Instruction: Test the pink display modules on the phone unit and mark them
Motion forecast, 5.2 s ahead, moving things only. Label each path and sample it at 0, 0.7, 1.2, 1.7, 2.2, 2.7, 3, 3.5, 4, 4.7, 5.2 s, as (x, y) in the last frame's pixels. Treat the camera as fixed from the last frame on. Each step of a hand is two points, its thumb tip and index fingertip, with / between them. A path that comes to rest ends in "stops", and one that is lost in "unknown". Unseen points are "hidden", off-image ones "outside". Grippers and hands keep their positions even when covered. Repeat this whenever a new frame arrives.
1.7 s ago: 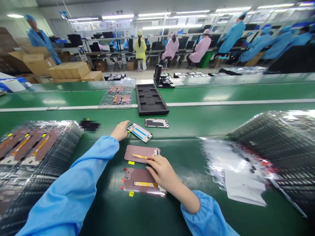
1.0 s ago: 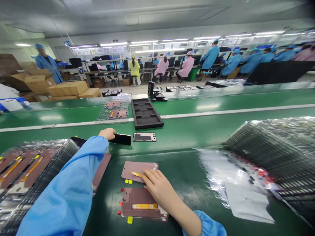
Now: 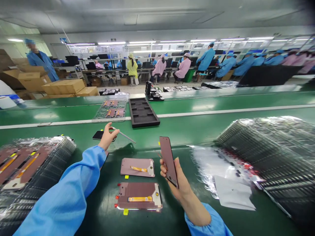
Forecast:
black and silver phone frame: (124, 136) (125, 198) (121, 200) (123, 205) (121, 205) (120, 203) (122, 200) (125, 194) (131, 191) (134, 183) (123, 173)
pink display module with orange flex cable: (168, 161) (140, 178) (139, 190) (131, 196) (128, 196) (127, 195) (128, 192) (131, 189) (134, 193) (134, 184) (125, 173)
left hand: (118, 130)/(114, 123) (117, 198)/(123, 169) (120, 202)/(124, 170) (124, 209)/(127, 171) (125, 210)/(127, 172) (127, 210)/(127, 171) (127, 211)/(127, 172) (128, 211)/(128, 171) (122, 184)/(130, 175) (127, 186)/(137, 178) (127, 183)/(133, 177)
right hand: (174, 158)/(161, 156) (151, 201)/(144, 175) (145, 207)/(140, 180) (140, 217)/(135, 189) (141, 222)/(135, 190) (141, 221)/(136, 190) (141, 220)/(136, 189) (141, 222)/(136, 188) (143, 211)/(141, 178) (150, 185)/(153, 196) (143, 195)/(137, 189)

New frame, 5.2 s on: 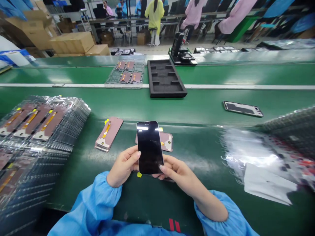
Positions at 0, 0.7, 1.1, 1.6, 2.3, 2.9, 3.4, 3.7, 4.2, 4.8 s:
black and silver phone frame: (150, 147) (166, 134) (163, 136) (139, 117) (101, 101) stops
pink display module with orange flex cable: (150, 147) (166, 134) (163, 136) (139, 116) (101, 101) stops
pink display module with orange flex cable: hidden (159, 170) (159, 170) (146, 165) (154, 155) (163, 184) (163, 191) (162, 196) (158, 181) (150, 153)
clear protective film: hidden hidden hidden hidden hidden hidden hidden (164, 177) (158, 181) (300, 138)
left hand: (143, 152)/(148, 147) (150, 161)/(145, 171) (149, 160)/(147, 172) (130, 110)/(132, 106) (159, 172)/(154, 152) (160, 164)/(165, 163) (166, 174)/(162, 182) (165, 175)/(156, 182) (162, 163)/(162, 170) (146, 139)/(146, 137)
right hand: (160, 167)/(151, 159) (172, 156)/(159, 149) (166, 159)/(159, 149) (152, 174)/(151, 159) (167, 169)/(161, 158) (175, 155)/(168, 153) (167, 156)/(166, 158) (169, 170)/(160, 168) (160, 201)/(156, 198) outside/(309, 130)

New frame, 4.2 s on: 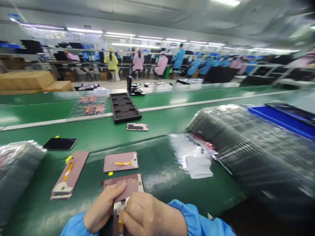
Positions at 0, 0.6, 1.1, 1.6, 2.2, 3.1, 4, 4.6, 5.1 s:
pink display module with orange flex cable: (125, 203) (118, 178) (135, 166) (157, 159) (158, 157) (131, 183) (126, 189) stops
black and silver phone frame: (137, 127) (137, 127) (137, 127) (122, 129) hidden (114, 194) (114, 193) (112, 194) (111, 194)
clear protective film: (125, 203) (197, 136) hidden hidden hidden hidden hidden hidden hidden
left hand: (128, 183)/(131, 191) (113, 165)/(114, 163) (125, 153)/(127, 155) (124, 129)/(119, 124) unknown
right hand: (127, 222)/(127, 223) (201, 127)/(199, 131) (175, 136)/(169, 142) (158, 147)/(144, 151) (161, 146)/(147, 148) (136, 199)/(129, 174) (131, 212)/(125, 181) (130, 210)/(124, 183) (130, 208)/(124, 183)

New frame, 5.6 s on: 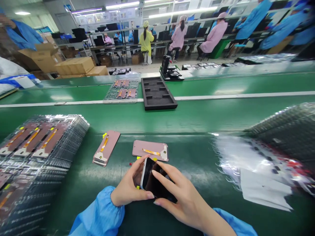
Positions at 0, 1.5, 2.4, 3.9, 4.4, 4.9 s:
pink display module with orange flex cable: (158, 180) (160, 167) (158, 149) (102, 135) stops
black and silver phone frame: (150, 184) (160, 167) (158, 150) (102, 135) stops
pink display module with orange flex cable: (49, 140) (49, 140) (49, 140) (49, 140) (46, 141) (138, 173)
left hand: (153, 199)/(150, 157) (146, 164)/(153, 160) (154, 176)/(146, 184) (82, 120)/(79, 119) (51, 131)/(45, 136) (134, 159)/(137, 152)
right hand: (158, 198)/(153, 173) (168, 171)/(162, 178) (171, 169)/(161, 166) (171, 167)/(166, 162) (170, 167)/(163, 164) (171, 166)/(163, 162)

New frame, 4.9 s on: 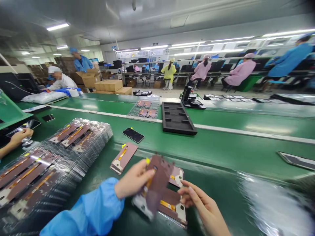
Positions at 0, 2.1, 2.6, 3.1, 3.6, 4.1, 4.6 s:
pink display module with orange flex cable: (155, 186) (155, 181) (183, 183) (226, 186) (246, 196) (243, 190) (244, 196)
black and silver phone frame: (298, 161) (298, 161) (298, 161) (298, 161) (236, 141) (211, 126) (192, 172)
clear protective film: hidden (243, 235) (310, 208) hidden hidden hidden hidden
right hand: (188, 188)/(179, 183) outside outside (264, 178)/(218, 177) (279, 186)/(219, 177) (284, 181)/(225, 169) (275, 197)/(234, 170)

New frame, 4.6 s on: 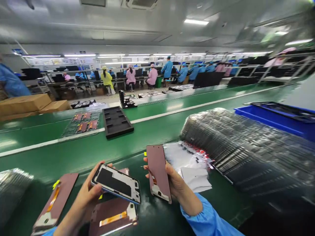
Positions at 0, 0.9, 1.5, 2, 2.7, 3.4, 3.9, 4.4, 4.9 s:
pink display module with orange flex cable: (158, 172) (121, 214) (119, 218) (120, 217) (119, 219) (121, 217) (122, 217) (115, 220) (121, 193)
black and silver phone frame: (117, 184) (103, 223) (103, 229) (104, 228) (102, 229) (104, 224) (107, 218) (110, 218) (117, 193)
left hand: (102, 180)/(104, 162) outside/(109, 189) outside/(111, 189) outside/(111, 191) outside/(111, 191) outside/(111, 190) outside/(110, 191) (97, 199)/(106, 194) (112, 208)/(121, 197)
right hand: (165, 165)/(150, 157) outside/(115, 202) outside/(114, 207) outside/(115, 209) outside/(114, 210) outside/(114, 212) outside/(113, 211) (129, 204)/(120, 201) (132, 196)/(126, 196)

